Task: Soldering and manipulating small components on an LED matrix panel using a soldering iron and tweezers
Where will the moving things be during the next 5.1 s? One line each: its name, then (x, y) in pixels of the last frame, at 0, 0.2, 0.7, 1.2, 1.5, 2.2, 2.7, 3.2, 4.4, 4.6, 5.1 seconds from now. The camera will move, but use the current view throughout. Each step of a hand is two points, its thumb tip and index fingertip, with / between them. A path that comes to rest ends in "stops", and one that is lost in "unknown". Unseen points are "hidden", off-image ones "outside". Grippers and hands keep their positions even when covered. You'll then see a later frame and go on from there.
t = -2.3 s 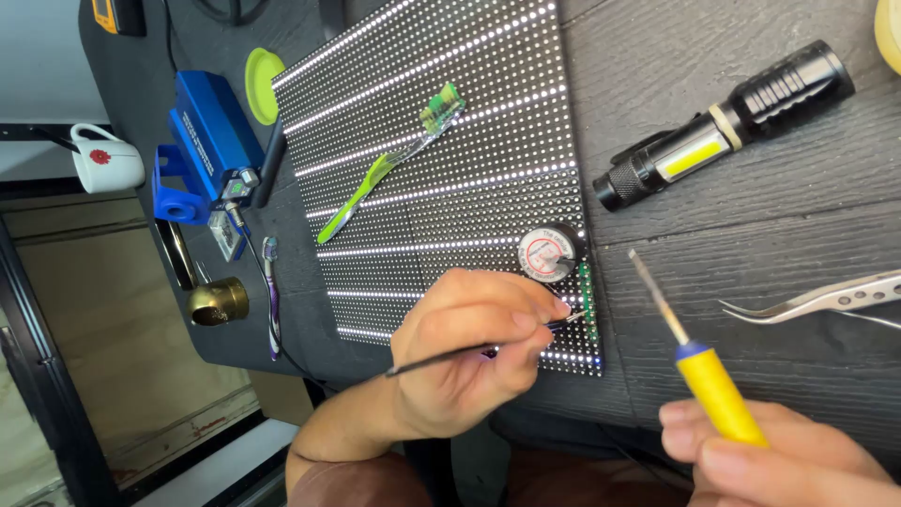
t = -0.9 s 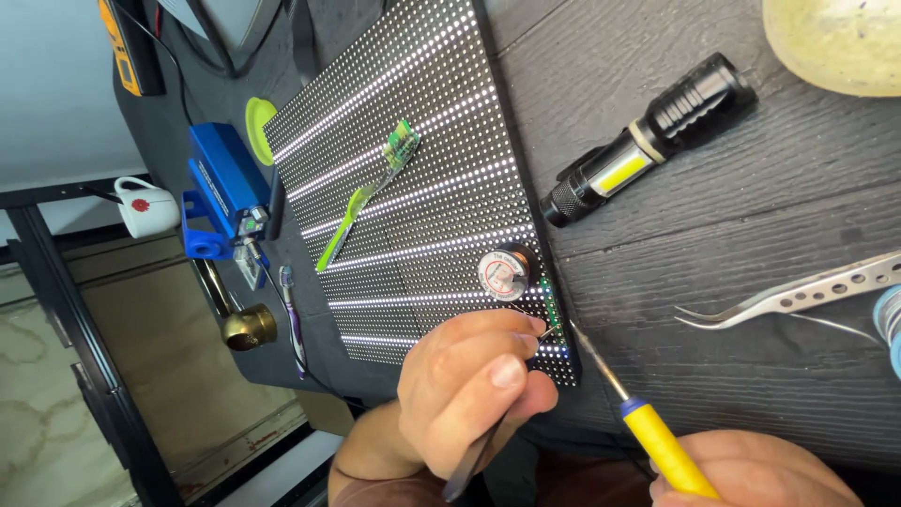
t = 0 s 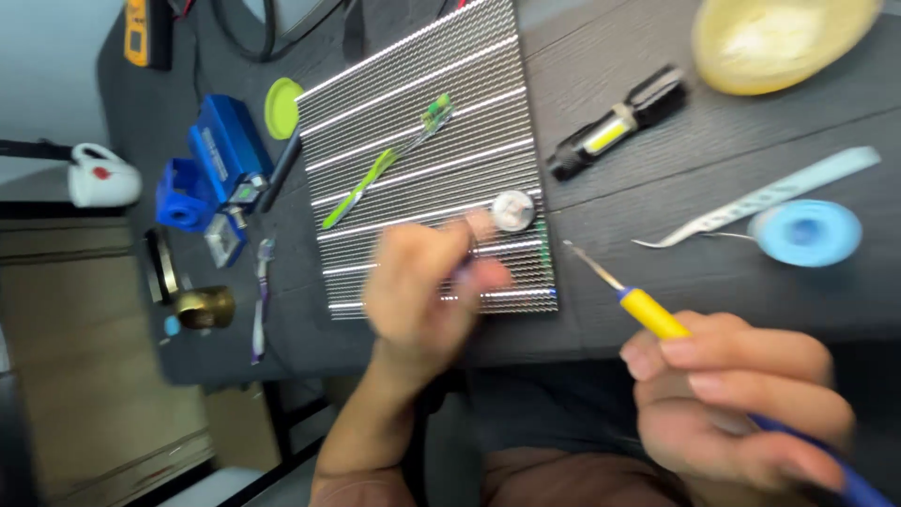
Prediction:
yellow and blue soldering iron: (664, 324) (775, 400) outside outside outside outside outside outside outside outside outside
black curved tweezers: (467, 253) (424, 194) (427, 211) stops
blue spool of solder wire: (807, 232) (807, 232) (807, 232) (658, 255) (657, 305) (660, 302) (659, 301) (657, 302) (656, 277) (715, 282) (738, 259)
left hand: (499, 267)/(472, 226) (435, 226)/(391, 181) (898, 364)/(825, 214) (744, 347)/(705, 244) (746, 313)/(734, 293) (723, 276)/(701, 283) (719, 279)/(698, 280) (712, 275)/(690, 282) (693, 291)/(659, 268) (701, 326)/(706, 270) (673, 367)/(652, 322)
right hand: (815, 487)/(725, 387) outside/(874, 489) unknown

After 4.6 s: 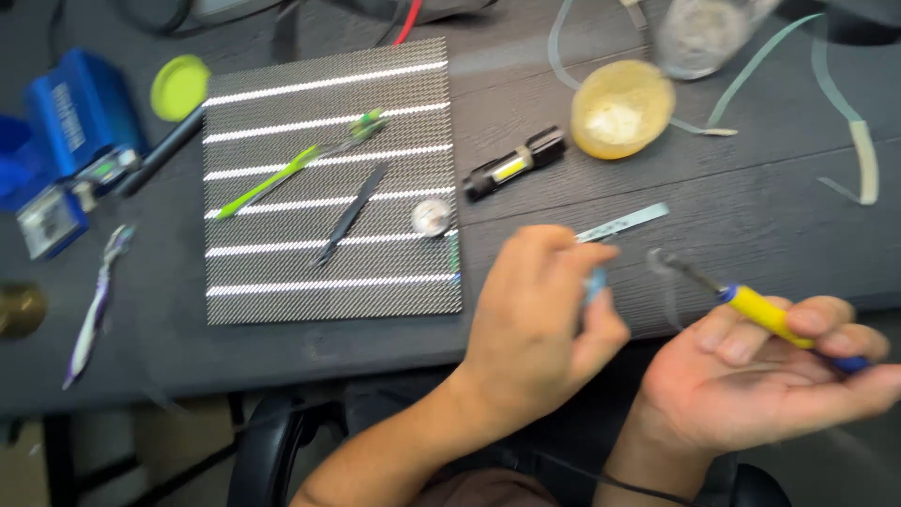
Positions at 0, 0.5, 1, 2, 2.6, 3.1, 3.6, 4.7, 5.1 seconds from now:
yellow and blue soldering iron: (777, 321) (713, 341) (523, 297) (529, 283) (526, 281) (534, 322) (518, 243) (449, 225) (454, 226)
black curved tweezers: (351, 213) (351, 213) (354, 208) (375, 287) (369, 290) (391, 277) (383, 264) (376, 250) (375, 251)
blue spool of solder wire: (593, 287) (601, 269) stops
left hand: (598, 298)/(607, 251) (580, 327)/(574, 284) (322, 229)/(321, 183) (401, 231)/(382, 223) (402, 229)/(385, 225) (426, 227)/(423, 212) (398, 222)/(392, 212) (346, 226)/(338, 221) (348, 225)/(338, 219)
right hand: (891, 387)/(828, 341) (796, 468)/(763, 364) (590, 383)/(566, 335) (543, 362)/(540, 337) (523, 346)/(529, 326) (525, 395)/(535, 354) (482, 299)/(492, 290) (402, 235)/(413, 227) (404, 238)/(416, 230)

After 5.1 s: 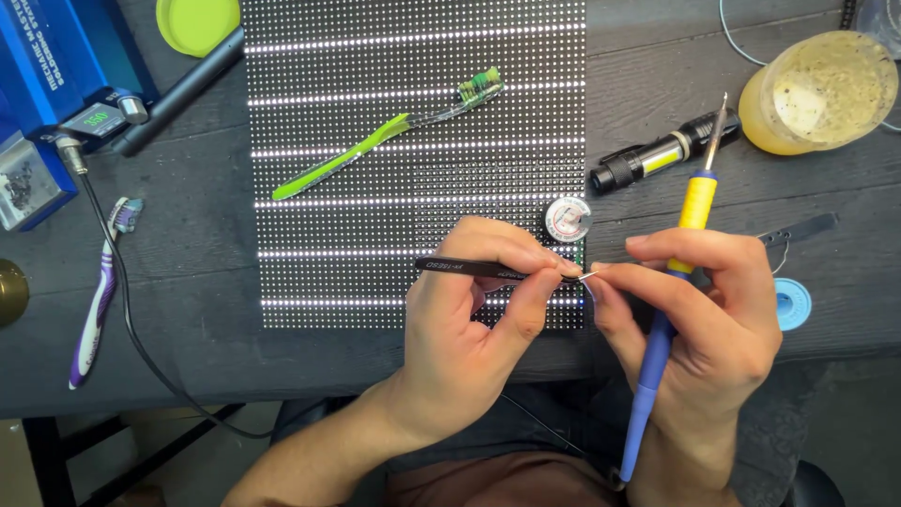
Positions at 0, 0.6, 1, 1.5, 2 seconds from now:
yellow and blue soldering iron: (679, 272) (766, 324) (690, 356) (614, 401) (588, 418)
black curved tweezers: (500, 270) (534, 279) (596, 269) (614, 268) (625, 265)
left hand: (553, 274)/(538, 265) (576, 270)/(571, 265) (618, 262)/(617, 255) (629, 263)/(630, 255) (639, 259)/(634, 254)
right hand: (593, 278)/(602, 265) (803, 437)/(749, 388) (701, 410)/(678, 375) (619, 455)/(620, 428) (583, 443)/(565, 450)

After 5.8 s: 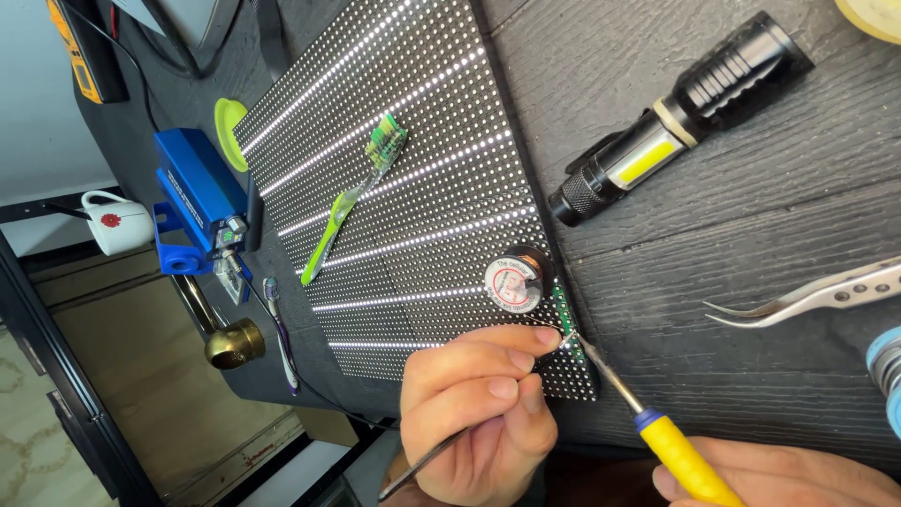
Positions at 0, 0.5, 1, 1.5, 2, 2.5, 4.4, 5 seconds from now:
black curved tweezers: (476, 420) (476, 420) (476, 420) (478, 421) (475, 419) (475, 420) (465, 436) (463, 434)

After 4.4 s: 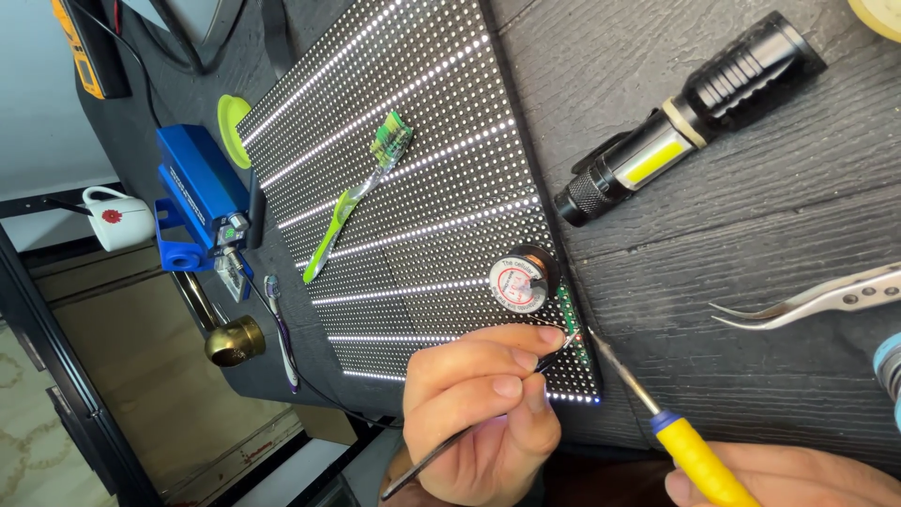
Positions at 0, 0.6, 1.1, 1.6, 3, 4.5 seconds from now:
black curved tweezers: (479, 420) (476, 418) (476, 419) (482, 417) outside hidden
blue spool of solder wire: (890, 376) (890, 376) (890, 376) (890, 376) outside outside

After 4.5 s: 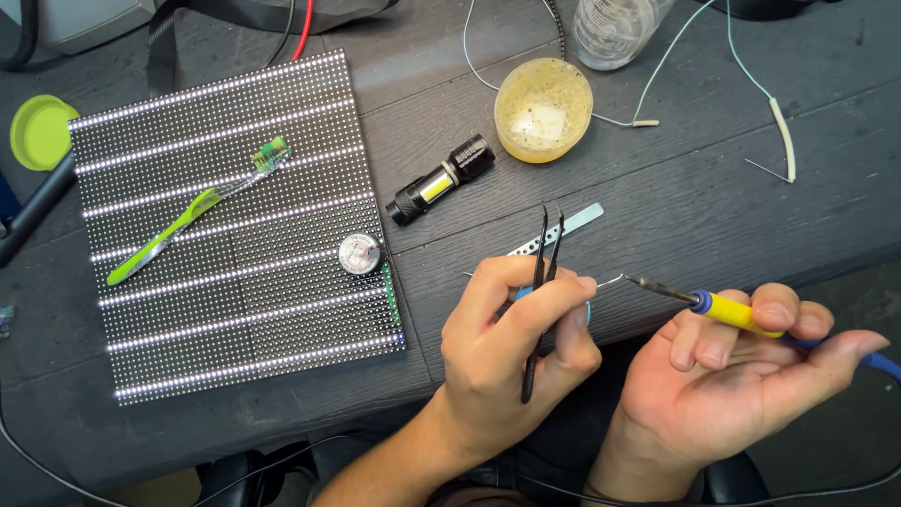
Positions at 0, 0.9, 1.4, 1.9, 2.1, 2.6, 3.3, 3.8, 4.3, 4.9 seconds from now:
yellow and blue soldering iron: (753, 320) (753, 324) (754, 328) (565, 444) outside outside outside (469, 464) (631, 321) (638, 328)
black curved tweezers: (539, 303) (537, 305) (525, 316) outside outside outside outside outside (279, 339) (353, 377)
blue spool of solder wire: (552, 306) (550, 308) (551, 320) outside outside outside outside outside (367, 344) (401, 392)
left hand: (569, 297)/(585, 287) (564, 299)/(580, 289) (556, 309)/(569, 297) outside outside outside outside outside (374, 371)/(333, 335) (426, 350)/(403, 368)
right hand: (867, 354)/(795, 328) (864, 359)/(793, 333) (865, 364)/(796, 336) outside/(574, 426) outside outside outside outside/(506, 459) (721, 319)/(661, 328) (726, 327)/(666, 329)

